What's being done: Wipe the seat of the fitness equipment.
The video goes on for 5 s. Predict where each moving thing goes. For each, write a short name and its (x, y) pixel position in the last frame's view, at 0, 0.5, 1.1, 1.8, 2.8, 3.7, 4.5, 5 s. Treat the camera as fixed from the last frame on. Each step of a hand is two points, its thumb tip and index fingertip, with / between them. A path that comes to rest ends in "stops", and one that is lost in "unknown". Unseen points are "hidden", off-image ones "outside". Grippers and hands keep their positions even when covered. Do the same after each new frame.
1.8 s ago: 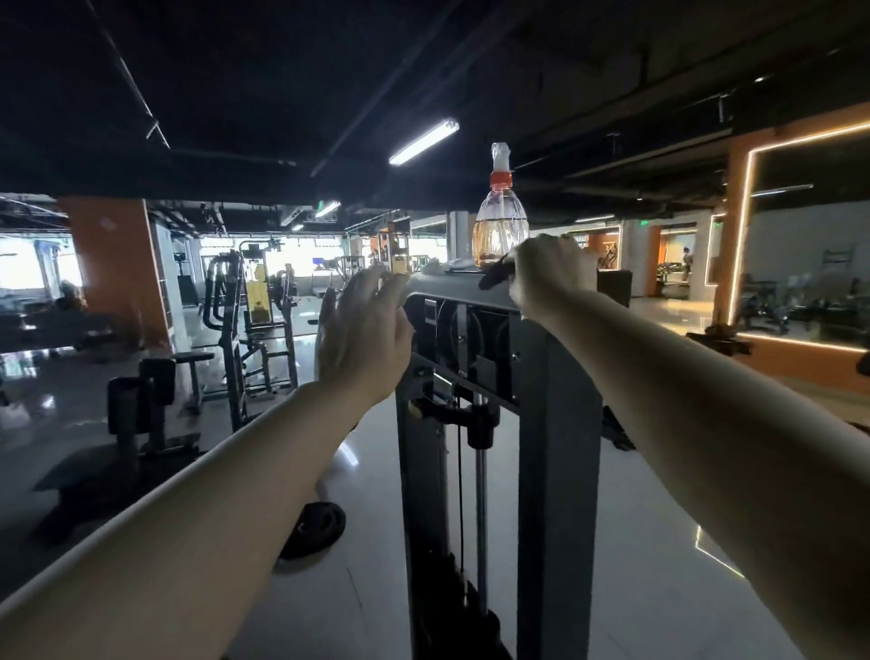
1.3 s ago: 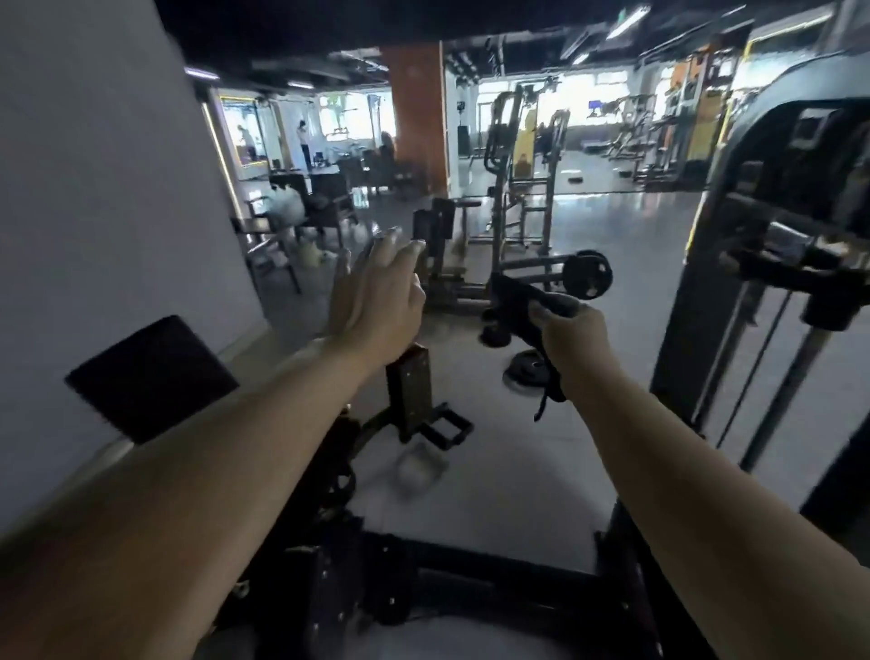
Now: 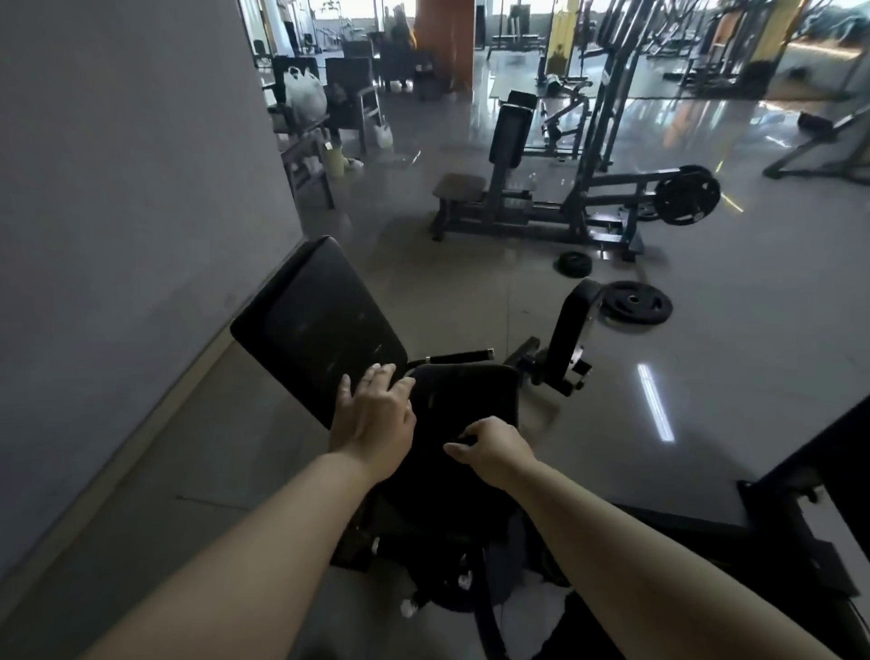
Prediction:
dark brown cloth: (459, 438) (444, 395) (497, 403) (499, 371) (492, 367) (479, 363) (501, 369) (496, 393)
left hand: (403, 392)/(409, 365) (403, 371)/(413, 359) (446, 393)/(452, 379) (462, 402)/(460, 391) (461, 391)/(464, 385) (457, 394)/(458, 384) stops
right hand: (444, 434)/(454, 439) (434, 384)/(441, 389) (468, 426)/(479, 408) (485, 370)/(493, 359) (475, 383)/(478, 373) (464, 374)/(466, 362) (490, 367)/(499, 361) (474, 397)/(480, 381)

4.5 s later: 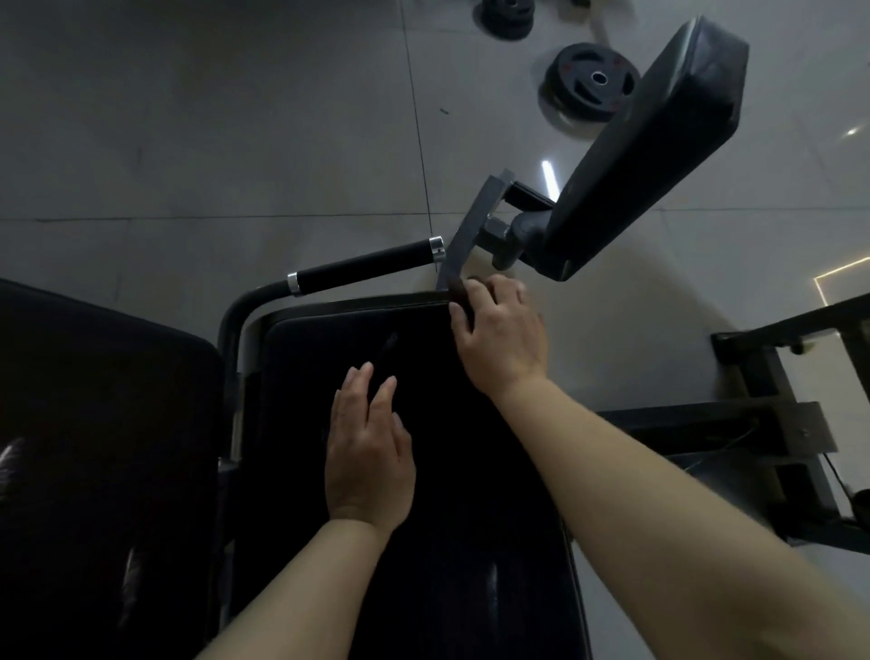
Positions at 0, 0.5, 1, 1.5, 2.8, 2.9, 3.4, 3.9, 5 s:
dark brown cloth: (476, 297) (481, 375) (445, 374) (466, 467) (529, 560) (530, 468) (555, 574) (549, 561) (486, 640)
left hand: (389, 413)/(386, 381) (387, 411)/(385, 381) (394, 489)/(386, 434) (376, 483)/(387, 445) (377, 538)/(376, 484) (376, 539)/(376, 485) (390, 578)/(381, 515) (382, 583)/(384, 524) (378, 624)/(365, 578)
right hand: (454, 305)/(469, 277) (436, 410)/(440, 355) (416, 437)/(413, 385) (446, 539)/(428, 485) (490, 625)/(498, 554) (490, 494)/(503, 438) (508, 632)/(518, 558) (511, 634)/(518, 567) outside/(455, 648)

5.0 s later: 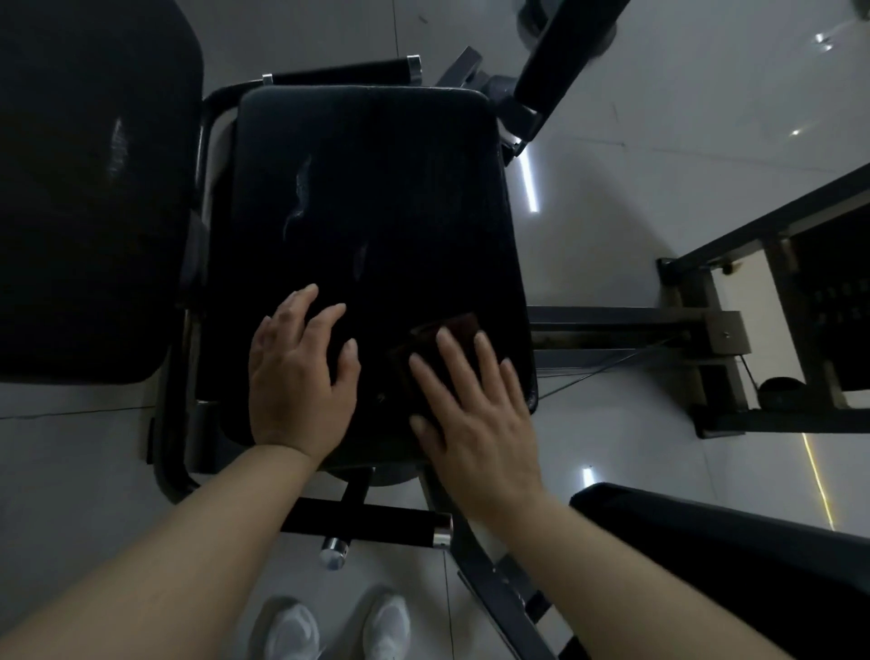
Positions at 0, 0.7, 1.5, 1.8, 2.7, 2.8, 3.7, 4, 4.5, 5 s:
dark brown cloth: (443, 347) (414, 250) (505, 356) (514, 321) (497, 241) (502, 246) (373, 267) (384, 167) (379, 195) (358, 91)
left hand: (345, 339)/(334, 306) (307, 341)/(316, 302) (310, 340)/(321, 309) (314, 341)/(324, 308) (315, 333)/(319, 300) (329, 333)/(323, 297) (293, 302)/(288, 272) (287, 297)/(286, 273) (250, 274)/(255, 248) (274, 215)/(292, 199)
right hand: (416, 413)/(415, 357) (366, 294)/(388, 244) (471, 359)/(523, 324) (469, 349)/(524, 301) (465, 274)/(478, 235) (464, 281)/(486, 242) (354, 310)/(335, 270) (347, 222)/(354, 176) (327, 280)/(332, 232) (318, 133)/(326, 89)

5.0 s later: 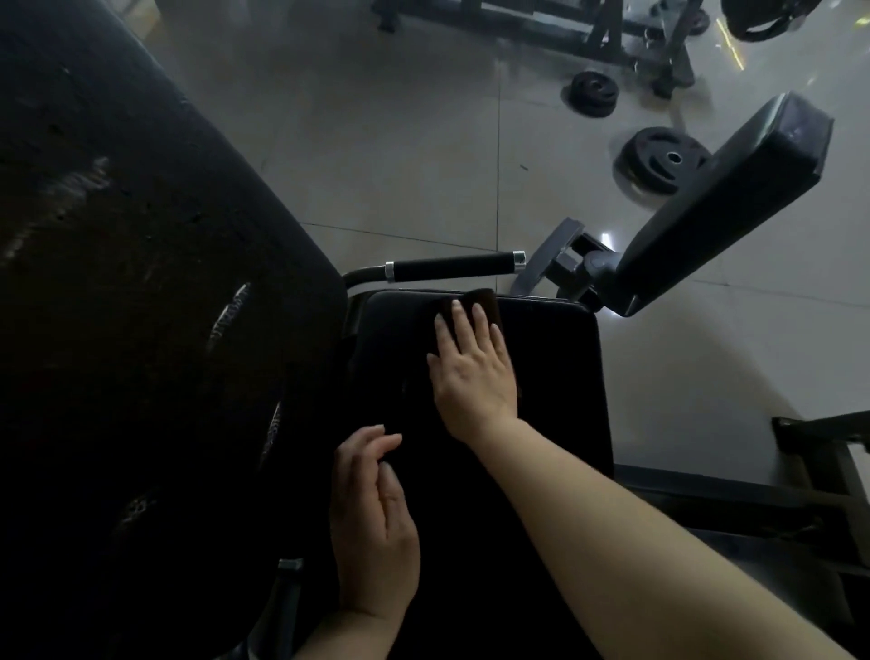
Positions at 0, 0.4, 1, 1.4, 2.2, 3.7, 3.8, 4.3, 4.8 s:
dark brown cloth: (470, 313) (458, 337) (432, 349) (442, 308) (415, 321) (416, 435) (420, 397) (388, 426) (399, 319)
left hand: (384, 462)/(401, 434) (493, 357)/(468, 312) (470, 377)/(460, 333) (465, 337)/(450, 293) (441, 348)/(424, 308) (440, 481)/(435, 426) (439, 436)/(434, 385) (420, 457)/(406, 405) (428, 351)/(409, 308)
right hand: (430, 349)/(442, 306) (535, 361)/(547, 321) (511, 372)/(517, 340) (495, 367)/(515, 320) (486, 374)/(498, 329) (497, 428)/(503, 398) stops

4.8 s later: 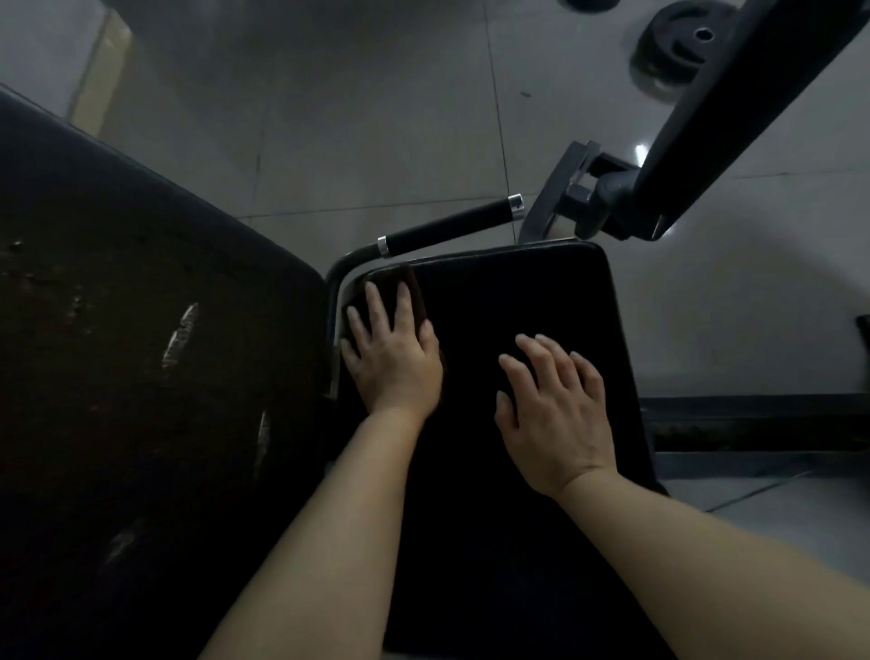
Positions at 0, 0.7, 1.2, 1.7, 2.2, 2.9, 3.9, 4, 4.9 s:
dark brown cloth: (391, 295) (379, 389) (372, 388) (368, 428) (396, 492) (373, 449) (426, 537) (371, 469) (379, 426)
left hand: (427, 322)/(401, 282) (416, 440)/(383, 394) (405, 413)/(370, 371) (405, 458)/(366, 413) (434, 523)/(406, 463) (403, 493)/(367, 448) (459, 561)/(419, 510) (409, 494)/(369, 455) (421, 457)/(385, 418)
right hand: (503, 395)/(510, 359) (489, 483)/(492, 432) (489, 484)/(492, 429) (487, 484)/(490, 427) (512, 568)/(509, 510) (511, 569)/(510, 511) (520, 560)/(508, 510) (519, 561)/(508, 511) (500, 535)/(495, 495)

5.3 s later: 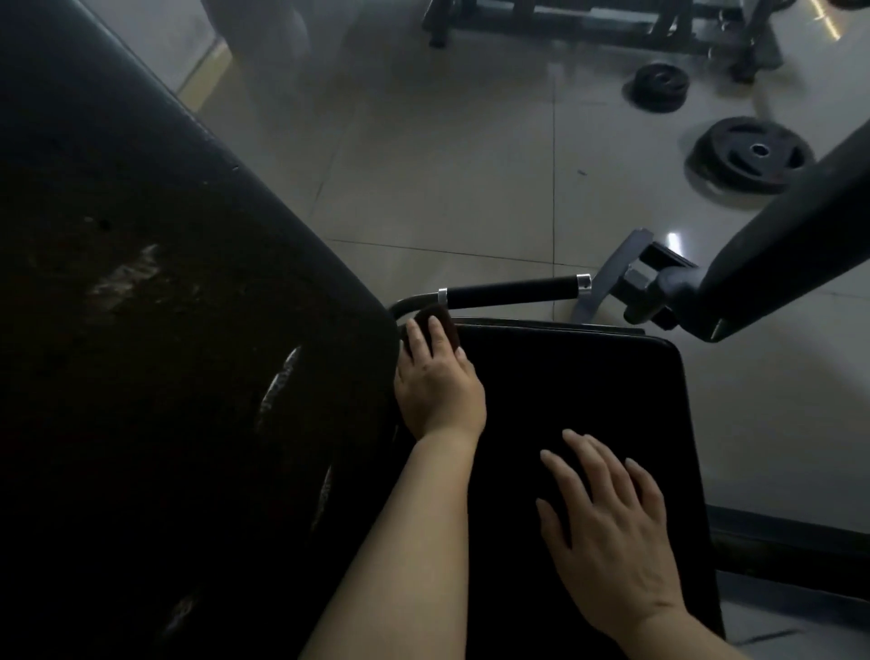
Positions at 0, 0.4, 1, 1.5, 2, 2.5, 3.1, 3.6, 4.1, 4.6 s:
dark brown cloth: (432, 327) (450, 350) (466, 317) (477, 318) (470, 313) (626, 330) (676, 388) (695, 491) (690, 465) outside
left hand: (458, 351)/(432, 318) (479, 371)/(463, 334) (487, 330)/(475, 295) (492, 329)/(479, 293) (500, 335)/(491, 313) (497, 383)/(489, 350) (547, 430)/(546, 389) (561, 468)/(551, 411) (551, 463)/(549, 420) (546, 588)/(549, 530)
right hand: (544, 488)/(550, 458) (551, 484)/(549, 462) (544, 451)/(553, 419) (546, 410)/(559, 377) (572, 389)/(571, 365) (527, 334)/(547, 314) (613, 405)/(640, 361) (609, 513)/(671, 462) (630, 487)/(665, 432) outside/(677, 601)

